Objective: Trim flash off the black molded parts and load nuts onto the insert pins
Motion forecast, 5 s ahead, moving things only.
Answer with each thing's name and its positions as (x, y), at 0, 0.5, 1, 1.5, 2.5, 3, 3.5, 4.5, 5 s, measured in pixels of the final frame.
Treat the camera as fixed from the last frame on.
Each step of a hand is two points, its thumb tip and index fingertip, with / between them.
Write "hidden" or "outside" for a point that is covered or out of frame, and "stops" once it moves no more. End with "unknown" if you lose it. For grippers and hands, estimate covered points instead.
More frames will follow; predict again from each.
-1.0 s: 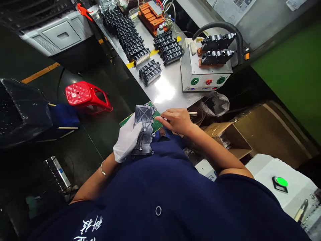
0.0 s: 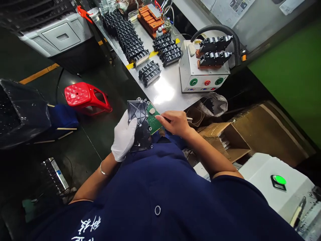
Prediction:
black molded plastic part: (140, 125) (141, 126) (142, 128) (143, 132) (131, 115) (127, 116) (123, 117) (108, 104) (88, 98)
slim trimming knife: (174, 117) (173, 119) (175, 119) (176, 117) (163, 123) (160, 123) (162, 118) (148, 118) (152, 118)
left hand: (136, 119)/(134, 107) (137, 119)/(136, 107) (139, 121)/(138, 109) (143, 124)/(142, 112) (140, 122)/(142, 120) unknown
right hand: (156, 117)/(162, 124) (154, 117)/(160, 123) (156, 119)/(162, 121) (159, 119)/(164, 121) (160, 117)/(157, 117) (151, 123)/(150, 122) (154, 118)/(153, 114) (141, 115)/(143, 119) (145, 115)/(146, 118)

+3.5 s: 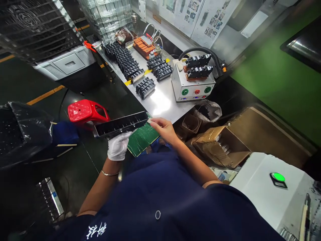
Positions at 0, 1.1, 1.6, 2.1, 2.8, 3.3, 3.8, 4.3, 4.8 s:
black molded plastic part: (121, 125) (109, 115) (92, 109) (108, 114) (127, 120) (125, 138) (120, 147) stops
slim trimming knife: (156, 124) (144, 125) (147, 124) (148, 117) (144, 121) (154, 113) (156, 119) (157, 121) (157, 123)
left hand: (129, 132)/(126, 132) (128, 115)/(96, 117) (108, 111)/(86, 103) unknown
right hand: (149, 124)/(149, 121) (137, 121)/(140, 126) (141, 122)/(142, 125) (140, 116)/(140, 118) (138, 123)/(138, 123) (147, 116)/(148, 117) (150, 126)/(150, 125) (152, 127)/(152, 127) (154, 128)/(154, 128)

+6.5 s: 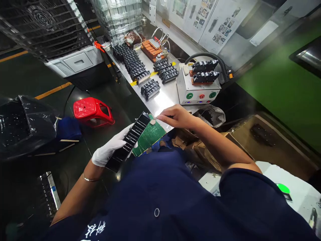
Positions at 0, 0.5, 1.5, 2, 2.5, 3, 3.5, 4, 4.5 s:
black molded plastic part: (129, 142) (125, 136) (135, 137) (140, 138) (139, 133) (139, 129) (140, 135) (140, 137) (138, 134)
slim trimming knife: (164, 118) (167, 132) (157, 112) (157, 112) (158, 112) (165, 122) (166, 120) (167, 123) (169, 126)
right hand: (158, 120)/(165, 126) (158, 134)/(169, 135) (150, 105)/(152, 113) (150, 109)/(158, 118) (153, 109)/(154, 117) (151, 128)/(162, 126) (151, 136)/(163, 129) (149, 137)/(163, 131) (154, 127)/(163, 131)

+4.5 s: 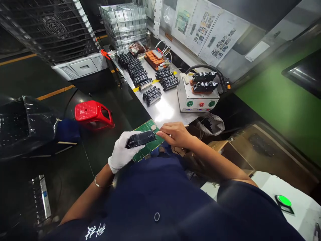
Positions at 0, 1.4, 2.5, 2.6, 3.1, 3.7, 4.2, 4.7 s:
black molded plastic part: (141, 139) (142, 148) (141, 121) (134, 128) (136, 131) (138, 134) (135, 132) (131, 133)
slim trimming knife: (172, 133) (163, 133) (165, 124) (157, 131) (159, 127) (161, 122) (158, 129) (159, 134)
left hand: (142, 144)/(139, 134) (141, 148)/(146, 139) (130, 124)/(130, 122) (134, 126)/(136, 124) (135, 128)/(138, 124) (136, 132)/(141, 127) (134, 129)/(137, 124) (131, 136)/(133, 126)
right hand: (157, 133)/(165, 137) (152, 152)/(160, 142) (153, 123)/(158, 130) (149, 127)/(153, 132) (155, 124)/(153, 129) (156, 121)/(155, 123) (154, 129)/(151, 130) (153, 131)/(152, 140)

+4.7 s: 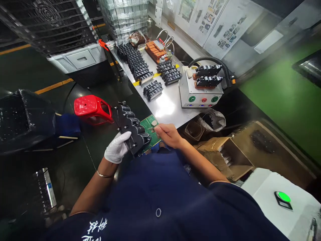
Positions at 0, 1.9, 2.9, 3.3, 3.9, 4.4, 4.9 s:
black molded plastic part: (131, 129) hidden (136, 134) (128, 130) (124, 131) (130, 128) (129, 127)
slim trimming knife: (160, 131) (151, 148) (159, 131) (156, 132) (148, 134) (148, 135) (153, 133)
right hand: (155, 128)/(153, 136) (146, 149)/(148, 150) (149, 138)/(150, 131) (150, 131)/(150, 133) (146, 130)/(151, 134) (144, 136)/(145, 137) (147, 134)/(148, 135)

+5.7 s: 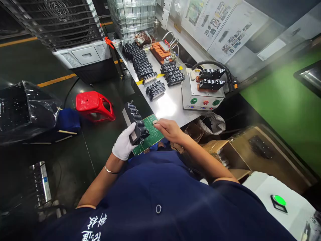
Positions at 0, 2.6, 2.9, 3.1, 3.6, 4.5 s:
black molded plastic part: (135, 123) (115, 140) (114, 131) (122, 126) (136, 123) (134, 125)
slim trimming knife: (160, 126) (155, 125) (142, 125) (144, 123) (157, 121) (158, 123)
left hand: (135, 124)/(141, 123) (72, 168)/(76, 160) (120, 126)/(120, 119) (121, 126)/(121, 117) (132, 122)/(135, 114) (134, 124)/(136, 115)
right hand: (156, 124)/(159, 130) (146, 118)/(148, 115) (137, 121)/(136, 126) (140, 121)/(138, 127) (156, 116)/(149, 122) (154, 121)/(151, 125)

